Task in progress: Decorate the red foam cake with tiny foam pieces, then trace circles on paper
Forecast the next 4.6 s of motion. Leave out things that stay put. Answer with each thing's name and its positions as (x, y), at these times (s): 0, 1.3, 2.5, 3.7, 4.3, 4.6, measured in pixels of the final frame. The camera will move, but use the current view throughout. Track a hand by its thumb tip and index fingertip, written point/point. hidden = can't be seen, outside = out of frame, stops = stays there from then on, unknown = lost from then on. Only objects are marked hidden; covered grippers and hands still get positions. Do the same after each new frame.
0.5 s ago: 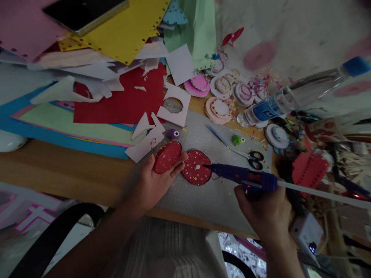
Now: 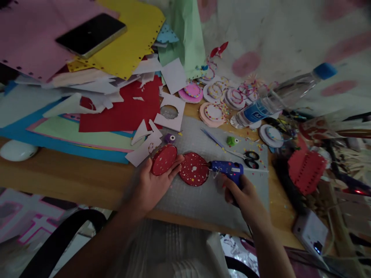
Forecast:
blue glue gun: (230, 170) (287, 189) (270, 189) stops
decorated red foam cake: (164, 160) (193, 164) (207, 175) (215, 156) (207, 154) (208, 155)
red foam base disc: (194, 169) (194, 169) hidden (193, 155) hidden hidden
left hand: (152, 153)/(173, 152) (192, 179)/(197, 151) (201, 205)/(215, 148) (197, 177)/(209, 131) (198, 172)/(210, 138) (199, 171)/(209, 140)
right hand: (220, 174)/(226, 181) (279, 186)/(270, 194) (221, 206)/(249, 170) (211, 169)/(227, 146) (203, 169)/(217, 149) (204, 167)/(217, 152)

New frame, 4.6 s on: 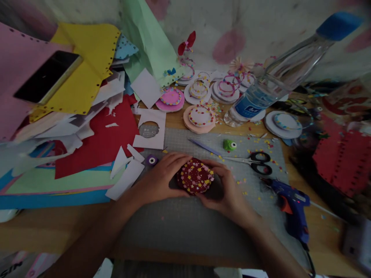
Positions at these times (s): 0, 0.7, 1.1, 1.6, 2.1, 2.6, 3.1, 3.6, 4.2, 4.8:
left hand: (191, 197)/(196, 157) (193, 193)/(196, 159) (194, 192)/(196, 160) (192, 208)/(194, 153) (190, 198)/(195, 152) (189, 195)/(195, 152) (191, 195)/(196, 157) (189, 194)/(197, 157) (192, 200)/(195, 155) (189, 183)/(194, 157)
right hand: (197, 191)/(206, 173) (196, 191)/(204, 170) (195, 190)/(204, 171) (215, 193)/(218, 161) (224, 183)/(220, 162) (190, 198)/(202, 159) (194, 192)/(201, 162) (193, 192)/(201, 162) (197, 197)/(204, 166) (198, 191)/(201, 167)

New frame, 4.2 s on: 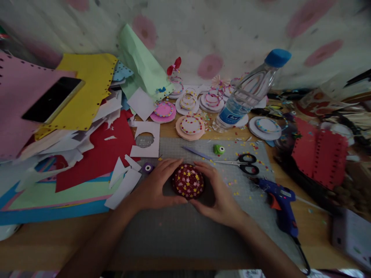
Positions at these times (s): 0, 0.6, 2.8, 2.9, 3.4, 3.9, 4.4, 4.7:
left hand: (187, 204)/(187, 160) (183, 187)/(186, 162) outside unknown

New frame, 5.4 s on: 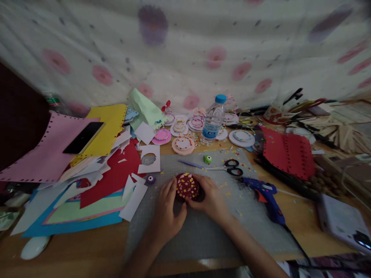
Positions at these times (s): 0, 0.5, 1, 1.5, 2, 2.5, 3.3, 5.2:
decorated red foam cake: (187, 185) (186, 186) (186, 185) (189, 186) (162, 149) (164, 151) (164, 151) (178, 146)
water bottle with blue cap: (214, 120) (214, 120) (214, 120) (214, 120) (214, 120) (213, 118) (232, 121) (245, 125)
left hand: (181, 202)/(179, 179) (178, 202)/(178, 180) (181, 203)/(175, 179) (194, 202)/(181, 170) (167, 159)/(156, 135) (170, 164)/(162, 138) (164, 162)/(160, 141) (178, 238)/(176, 207)
right hand: (188, 197)/(190, 176) (187, 199)/(190, 176) (188, 200)/(190, 176) (210, 183)/(207, 184) (228, 172)/(225, 171) (199, 141)/(192, 138) (211, 145)/(208, 140) (163, 245)/(140, 226)

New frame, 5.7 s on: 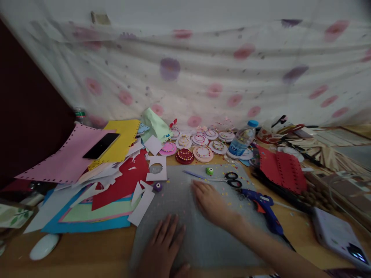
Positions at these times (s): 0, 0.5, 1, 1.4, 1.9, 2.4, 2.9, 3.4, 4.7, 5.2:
black smartphone: (101, 146) (101, 146) (101, 146) (101, 146) (101, 146) (101, 147) (115, 157) (117, 151) (147, 172) (147, 172)
purple one-eyed monster toy: (158, 186) (158, 186) (158, 186) (158, 186) (158, 186) (158, 186) (158, 186) (166, 186) (184, 178) (184, 178)
white paper square: (153, 145) (153, 145) (153, 145) (153, 145) (153, 145) (153, 145) (153, 145) (153, 145) (149, 146) (146, 143)
yellow punched sheet: (121, 138) (121, 138) (121, 138) (121, 138) (121, 138) (121, 138) (121, 138) (121, 138) (119, 131) (118, 133)
left hand: (184, 268)/(187, 228) (149, 231)/(157, 212) (124, 162)/(123, 154) (111, 159)/(115, 158) (107, 198)/(117, 192) (122, 165)/(118, 152) (111, 168)/(105, 156) (116, 154)/(113, 164) (112, 155)/(110, 151) (111, 156)/(109, 152)
right hand: (199, 197)/(190, 187) (186, 180)/(181, 174) (182, 214)/(173, 211) (178, 204)/(169, 204) (145, 224)/(133, 220) (139, 147)/(141, 146) (136, 153)/(139, 150) (167, 189)/(165, 187) (144, 144)/(147, 140) (148, 138)/(151, 140)

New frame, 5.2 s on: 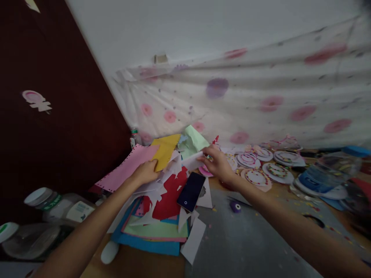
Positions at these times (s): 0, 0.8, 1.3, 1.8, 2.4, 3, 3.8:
white paper square: (194, 161) (254, 271) outside (256, 267) stops
yellow punched sheet: (166, 148) (172, 156) (172, 156) (172, 156) (159, 155) (165, 150) (132, 130)
pink punched sheet: (126, 168) (131, 169) (131, 169) (131, 169) (123, 167) (130, 164) (116, 170)
white paper strip: (194, 240) (194, 240) (206, 233) (204, 247) stops
left hand: (160, 171)/(158, 166) (188, 197)/(181, 172) (204, 243)/(205, 228) (166, 188)/(159, 171) (150, 173)/(149, 169) (150, 174)/(149, 169) (118, 150)/(115, 146)
right hand: (197, 158)/(200, 160) outside/(256, 271) (299, 274)/(292, 264) (273, 246)/(266, 235) (177, 162)/(176, 162) (161, 157)/(161, 159) (152, 170)/(152, 163)

